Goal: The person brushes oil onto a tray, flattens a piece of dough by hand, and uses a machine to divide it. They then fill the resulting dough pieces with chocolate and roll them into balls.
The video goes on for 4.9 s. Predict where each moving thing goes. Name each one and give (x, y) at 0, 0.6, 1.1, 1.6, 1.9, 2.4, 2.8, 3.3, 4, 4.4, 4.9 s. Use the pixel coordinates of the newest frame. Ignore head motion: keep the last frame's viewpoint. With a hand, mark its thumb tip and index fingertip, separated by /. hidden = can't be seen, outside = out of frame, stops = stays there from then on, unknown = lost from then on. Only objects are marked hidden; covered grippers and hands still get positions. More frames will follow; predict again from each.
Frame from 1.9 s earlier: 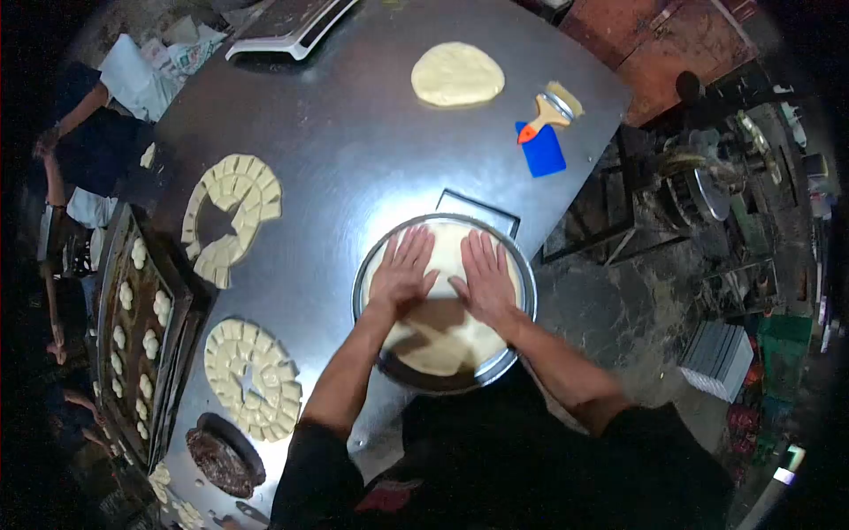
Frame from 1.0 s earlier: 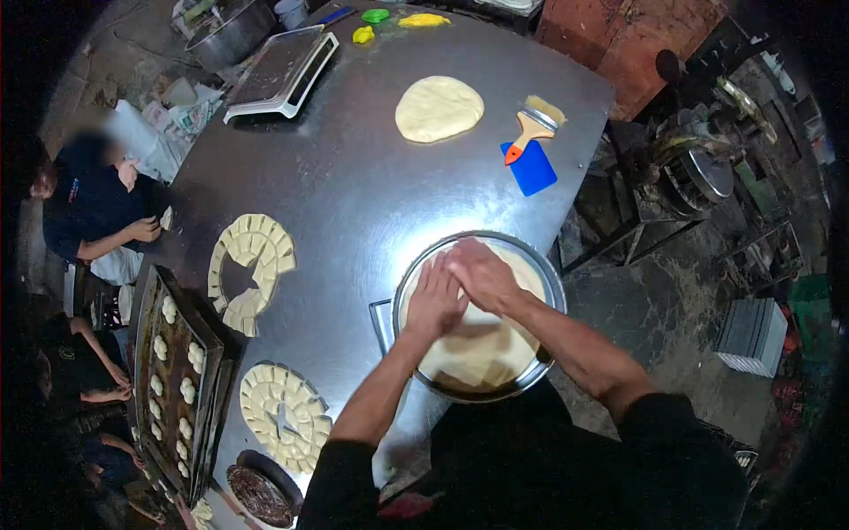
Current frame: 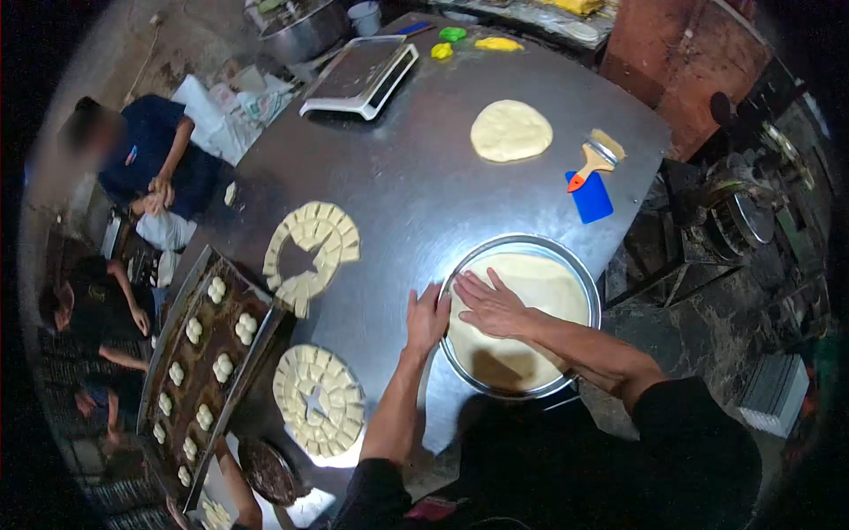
round metal pan with handle: (520, 317) (512, 329) (506, 324) (505, 322) (502, 323) (500, 334) (497, 336) (513, 322) (521, 306) stops
large flattened dough sheet: (519, 319) (510, 329) (503, 323) (503, 322) (502, 323) (500, 333) (496, 334) (513, 321) (520, 305) stops
left hand: (444, 293)/(441, 280) (438, 330)/(427, 314) (447, 280)/(441, 265) (433, 340)/(422, 322) (483, 303)/(473, 274) (485, 309)/(474, 277) (483, 311)/(470, 280) (483, 314)/(473, 291) (447, 277)/(446, 264) (446, 301)/(442, 286) (510, 292)/(499, 260)
right hand: (466, 323)/(460, 288) (479, 304)/(474, 277) (488, 293)/(487, 260) (445, 353)/(434, 321) (491, 294)/(499, 260) (509, 303)/(525, 271) (509, 309)/(510, 275) (519, 283)/(517, 256) (475, 329)/(466, 299) (484, 294)/(486, 261) (531, 278)/(529, 249)

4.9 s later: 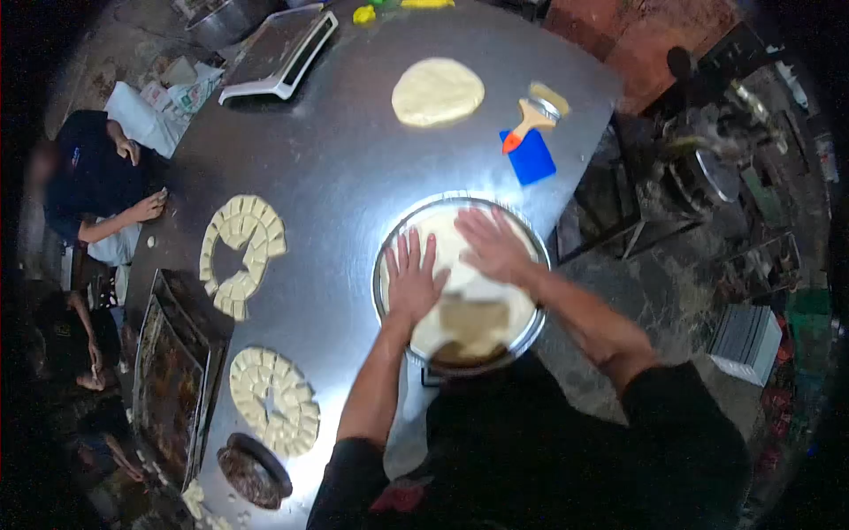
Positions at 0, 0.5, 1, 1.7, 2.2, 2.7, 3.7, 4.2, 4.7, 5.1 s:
round metal pan with handle: (460, 282) (458, 273) (458, 278) (483, 284) (635, 285) (678, 235) hidden hidden hidden hidden
large flattened dough sheet: (459, 282) (457, 276) (459, 280) (481, 286) (632, 286) (675, 236) hidden hidden hidden hidden
small dough piece: hidden hidden hidden hidden hidden hidden (314, 429) (300, 428) (326, 481) (296, 494)
left hand: (444, 270)/(428, 237) (376, 279)/(369, 257) (428, 272)/(407, 244) (457, 382)/(463, 379) (606, 317)/(599, 301) (656, 257)/(643, 251) (402, 442)/(397, 436) (314, 420)/(307, 417) (338, 471)/(325, 462) (297, 484)/(294, 476)
right hand: (466, 254)/(461, 221) (431, 280)/(417, 249) (455, 254)/(452, 219) (552, 295)/(547, 295) (655, 322)/(643, 331) (691, 268)/(679, 272) (618, 276)/(613, 281) (441, 408)/(434, 394) (332, 470)/(324, 459) (298, 483)/(287, 471)

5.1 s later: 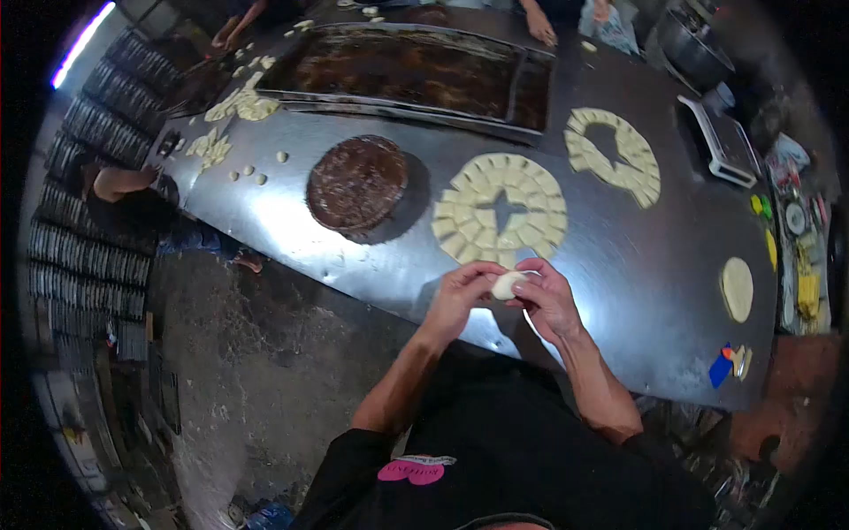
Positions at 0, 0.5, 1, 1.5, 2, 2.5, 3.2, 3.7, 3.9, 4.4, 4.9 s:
small dough piece: (508, 285) (362, 198) (355, 209) (400, 231) (468, 267) (417, 234) (556, 287) hidden hidden hidden hidden
small dough piece: (505, 258) (505, 258) (505, 258) (505, 258) (505, 258) (505, 258) (505, 258) (504, 254) (504, 287) (483, 304) (491, 278)
left hand: (490, 276)/(499, 271) (385, 264)/(383, 243) (342, 275)/(349, 268) (386, 242)/(392, 237) (459, 272)/(459, 261) (416, 242)/(423, 227) (530, 310)/(531, 284) (509, 266)/(508, 262) (503, 282)/(507, 281) (487, 304)/(487, 297) (490, 273)/(491, 266)
right hand: (517, 284)/(514, 263) (375, 205)/(362, 181) (370, 210)/(355, 209) (409, 231)/(398, 221) (483, 275)/(477, 259) (422, 233)/(423, 225) (561, 295)/(564, 292) (572, 319)/(574, 317) (568, 273)/(569, 269) (552, 311)/(551, 303) (517, 274)/(523, 258)

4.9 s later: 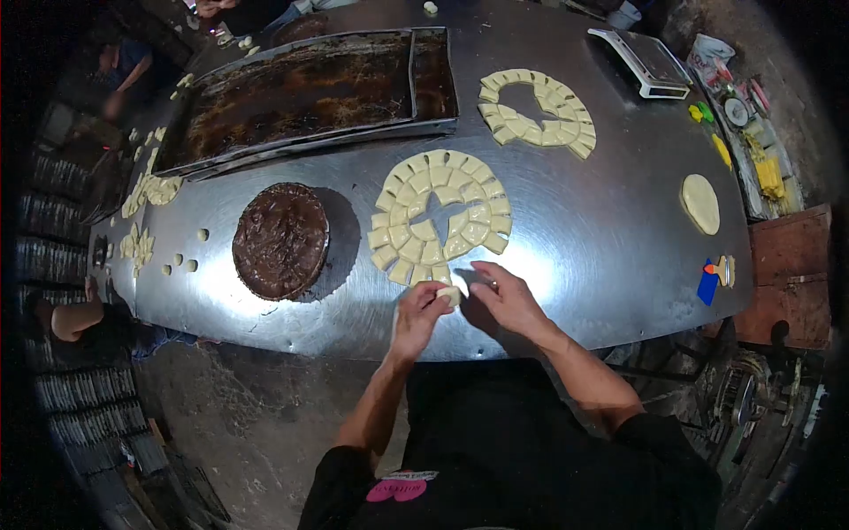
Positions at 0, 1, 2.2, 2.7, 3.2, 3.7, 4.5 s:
small dough piece: (450, 295) (277, 269) (419, 322) (385, 308) (528, 287) (536, 292) (549, 301)
small dough piece: (439, 270) (439, 270) (439, 270) (439, 270) (439, 270) (438, 266) (442, 325)
left hand: (448, 296)/(446, 285) (332, 329)/(325, 313) (409, 323)/(408, 310) (369, 308)/(380, 291) (507, 313)/(498, 294) (450, 276)/(444, 269) (446, 324)/(438, 314)
right hand: (476, 288)/(476, 266) (287, 273)/(266, 270) (424, 319)/(425, 310) (385, 310)/(380, 298) (533, 295)/(537, 295) (547, 309)/(546, 306) (547, 304)/(550, 286)

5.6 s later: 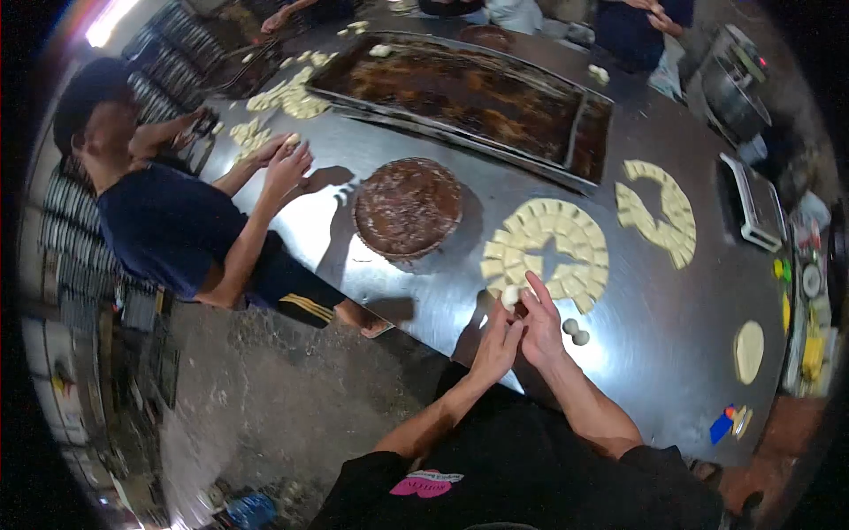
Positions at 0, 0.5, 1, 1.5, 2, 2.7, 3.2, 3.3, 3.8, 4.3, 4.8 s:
small dough piece: (511, 297) (396, 243) (444, 280) (497, 312) (450, 287) (595, 355) hidden hidden hidden hidden (582, 308)
small dough piece: (584, 302) (584, 302) (584, 302) (584, 302) (584, 302) (584, 302) (582, 306) (582, 302) (550, 317) (516, 319) (529, 331)
left hand: (518, 320)/(510, 296) (411, 312)/(408, 297) (434, 291)/(437, 283) (488, 315)/(486, 305) (447, 291)/(456, 277) (594, 358)/(598, 348) (584, 302)/(563, 301) (584, 299)/(567, 293) (544, 313)/(545, 303) (518, 315)/(512, 295) (530, 327)/(530, 316)
right hand: (524, 292)/(526, 273) (415, 247)/(398, 242) (453, 278)/(438, 265) (512, 324)/(506, 305) (462, 294)/(460, 279) (598, 364)/(605, 364) (617, 367)/(618, 361) (619, 381)/(619, 376) (639, 349)/(639, 348) (608, 376)/(610, 371) (574, 316)/(580, 305)

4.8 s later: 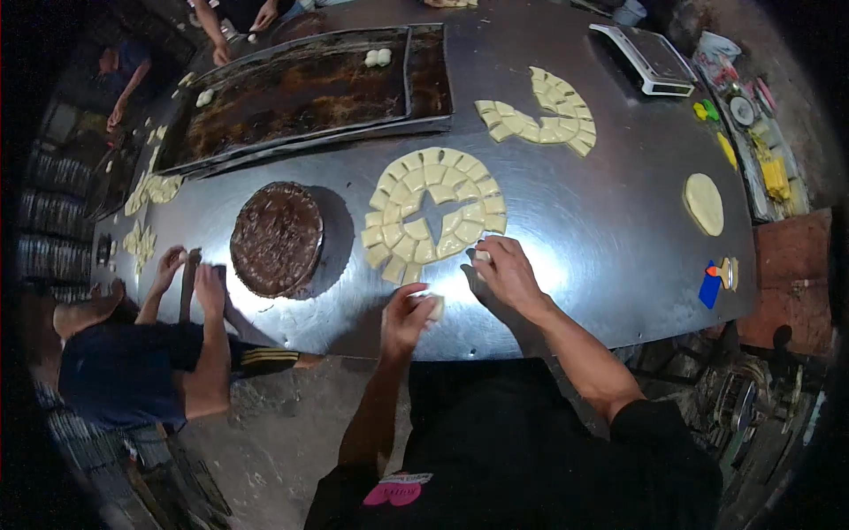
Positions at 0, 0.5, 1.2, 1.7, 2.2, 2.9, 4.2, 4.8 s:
small dough piece: (432, 307) (477, 295) (277, 265) (293, 267) (355, 298) (337, 309) hidden (560, 301)
small dough piece: hidden hidden hidden hidden (434, 251) (434, 251) (483, 275) (455, 308)
left hand: (432, 302)/(429, 290) (460, 293)/(468, 280) (325, 343)/(315, 328) (321, 319)/(321, 306) (341, 313)/(339, 303) (341, 316)/(341, 296) (476, 265)/(474, 264) (495, 253)/(496, 237)
right hand: (478, 266)/(480, 251) (485, 290)/(476, 278) (287, 267)/(272, 268) (297, 263)/(284, 265) (369, 303)/(354, 280) (339, 312)/(328, 303) (575, 255)/(574, 251) (559, 301)/(563, 284)

